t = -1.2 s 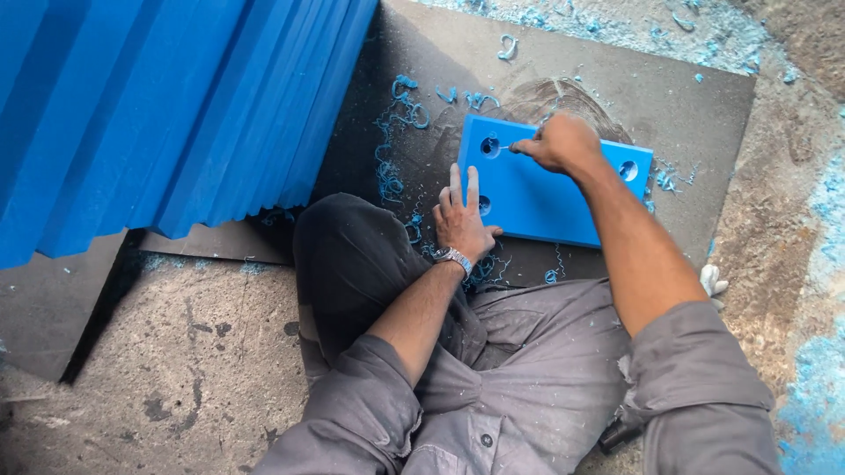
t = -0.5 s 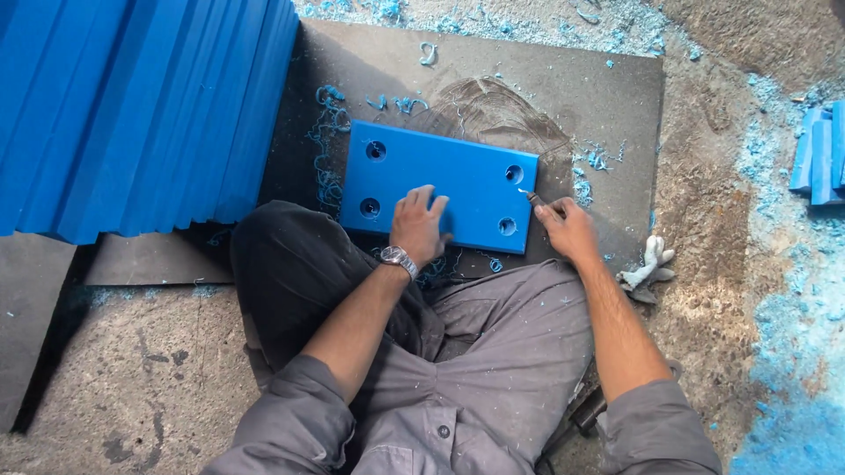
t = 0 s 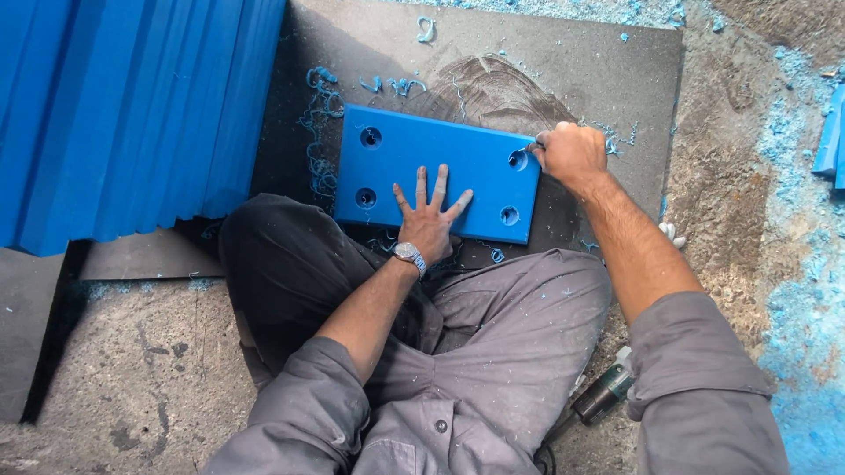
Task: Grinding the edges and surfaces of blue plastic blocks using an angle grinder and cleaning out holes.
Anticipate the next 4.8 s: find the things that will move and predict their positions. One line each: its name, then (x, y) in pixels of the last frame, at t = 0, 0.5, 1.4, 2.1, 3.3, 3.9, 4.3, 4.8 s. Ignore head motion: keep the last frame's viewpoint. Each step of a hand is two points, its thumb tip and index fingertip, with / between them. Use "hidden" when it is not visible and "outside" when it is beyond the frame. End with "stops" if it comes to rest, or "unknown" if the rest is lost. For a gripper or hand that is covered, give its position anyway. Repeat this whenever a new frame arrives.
blue plastic block with four holes: (438, 175) (438, 175) (438, 175) (438, 175) (438, 175) (467, 184) (525, 190) (511, 189)
small metal deburring tool: (533, 146) (527, 170) (515, 209) hidden (554, 355) hidden hidden hidden
left hand: (446, 247)/(472, 196) (448, 249)/(472, 194) (449, 243)/(474, 195) (448, 242)/(473, 194) (377, 165)/(327, 154) (392, 180)/(350, 177) (395, 166)/(390, 154) (413, 150)/(396, 134)
right hand: (532, 155)/(540, 142) (514, 164)/(522, 159) (516, 204)/(527, 205) (511, 217)/(518, 212) (587, 324)/(586, 323) (524, 205)/(543, 210) (638, 179)/(641, 160) (613, 165)/(621, 162)

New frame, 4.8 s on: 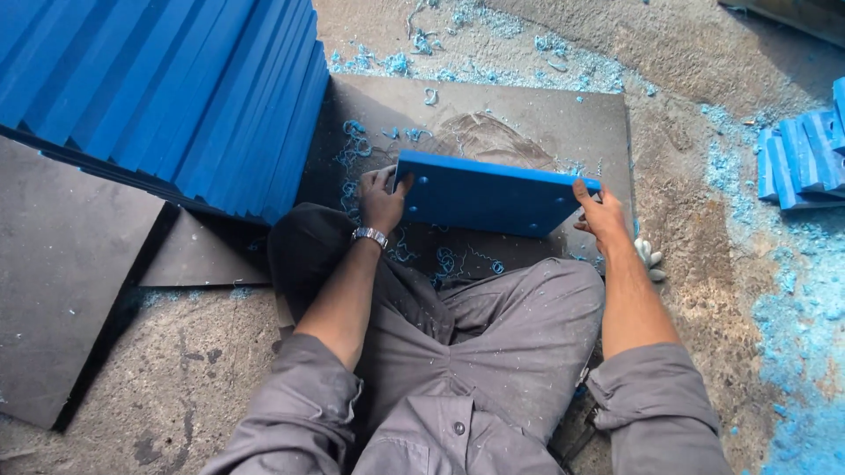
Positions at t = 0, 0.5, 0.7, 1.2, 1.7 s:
blue plastic block with four holes: (491, 197) (490, 195) (510, 187) (400, 219) outside
left hand: (410, 177)/(396, 167) (410, 174)/(400, 181) (421, 195)/(404, 171) (267, 407)/(227, 436) outside
right hand: (576, 184)/(585, 188) (581, 183)/(577, 187) (632, 174)/(604, 172) (745, 89)/(673, 29) outside

